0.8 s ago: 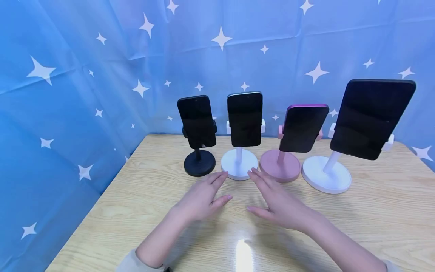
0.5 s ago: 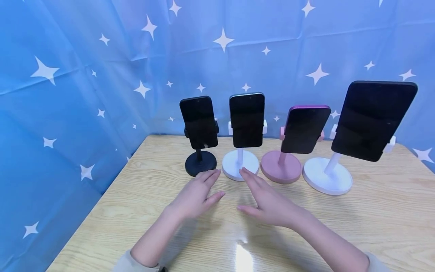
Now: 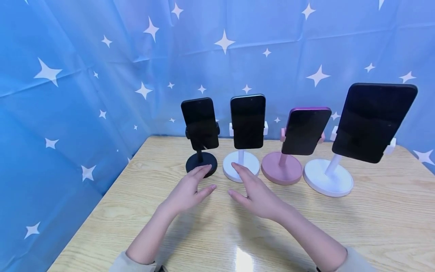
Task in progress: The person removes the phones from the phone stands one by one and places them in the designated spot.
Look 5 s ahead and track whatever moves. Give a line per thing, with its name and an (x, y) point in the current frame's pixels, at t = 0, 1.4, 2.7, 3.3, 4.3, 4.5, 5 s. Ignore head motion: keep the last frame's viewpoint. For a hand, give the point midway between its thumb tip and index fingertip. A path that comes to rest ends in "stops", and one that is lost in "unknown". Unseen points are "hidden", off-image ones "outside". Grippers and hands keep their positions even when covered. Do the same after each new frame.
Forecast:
left hand: (218, 177) (199, 158) (193, 138) (195, 132) (194, 131) (193, 132) (192, 137)
right hand: (236, 177) (222, 156) (218, 140) (219, 129) (219, 126) (218, 129) (217, 136)

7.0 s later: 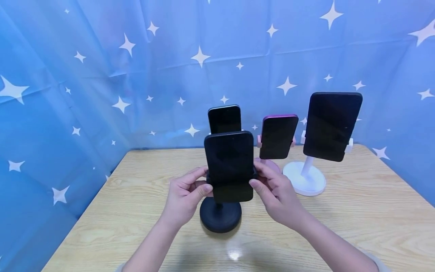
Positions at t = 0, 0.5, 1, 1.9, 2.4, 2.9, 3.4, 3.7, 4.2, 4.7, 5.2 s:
black smartphone: (230, 167) (258, 172) (276, 177) (286, 186) (288, 188) (288, 188) (288, 188) (281, 185) stops
black phone stand: (220, 207) (242, 212) (254, 216) (257, 218) (258, 219) (256, 218) (257, 217) (257, 216) stops
left hand: (216, 178) (244, 182) (260, 186) (270, 194) (271, 195) (269, 197) (274, 184) (285, 194) (281, 197) (276, 201) (276, 201)
right hand: (254, 171) (283, 177) (300, 183) (309, 192) (308, 195) (309, 196) (311, 173) (270, 169) (268, 169) (276, 168) (277, 168)

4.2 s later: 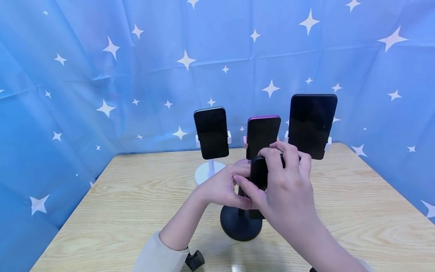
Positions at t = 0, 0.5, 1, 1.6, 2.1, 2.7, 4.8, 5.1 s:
black smartphone: (263, 183) (263, 182) (263, 182) (263, 180) (263, 179) (262, 179) hidden (326, 204)
left hand: (266, 195) (261, 199) (261, 198) (262, 197) (262, 196) (260, 197) (276, 187) (275, 188)
right hand: (252, 168) (260, 167) (261, 167) (258, 163) stops

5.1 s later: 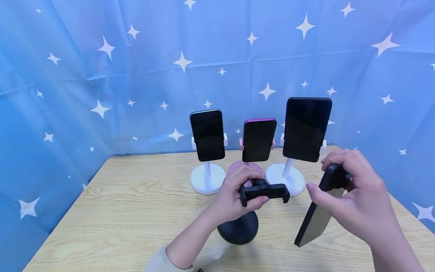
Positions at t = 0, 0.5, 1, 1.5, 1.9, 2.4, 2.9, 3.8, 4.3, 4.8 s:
black smartphone: (322, 206) (305, 217) (296, 232) (293, 240) (291, 241) (290, 241) (284, 243) (282, 242) stops
black phone stand: (243, 217) (229, 213) (197, 201) (176, 184) (165, 178) (168, 173) (169, 170) stops
left hand: (271, 191) (252, 184) (207, 172) (180, 153) (171, 145) stops
right hand: (322, 180) (295, 187) (284, 202) (281, 210) (278, 213) (276, 213) (271, 213) stops

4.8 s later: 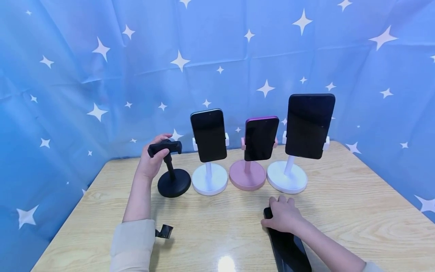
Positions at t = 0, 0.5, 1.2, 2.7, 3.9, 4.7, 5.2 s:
black smartphone: (286, 242) (286, 242) (286, 242) (292, 249) stops
light blue-edged smartphone: (209, 136) (209, 136) (209, 136) (209, 136) (209, 136) (208, 142) (214, 150)
white phone stand: (209, 172) (209, 172) (209, 172) (209, 172) (210, 172) (209, 178) (214, 189)
left hand: (174, 146) (174, 145) (171, 147) (204, 152) (203, 139) (202, 145) (207, 155)
right hand: (272, 214) (271, 215) (270, 217) (231, 163) (229, 136) (229, 144) (237, 154)

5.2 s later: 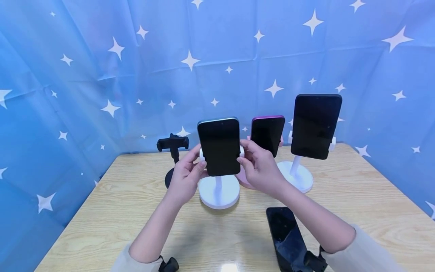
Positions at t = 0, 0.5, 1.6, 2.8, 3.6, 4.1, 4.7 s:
light blue-edged smartphone: (220, 147) (233, 160) (248, 176) (236, 173) stops
white phone stand: (219, 184) (227, 201) (237, 212) stops
left hand: (213, 151) (224, 166) (238, 182) (245, 179) (233, 188) stops
right hand: (242, 152) (256, 166) (271, 184) (226, 157) (234, 157) stops

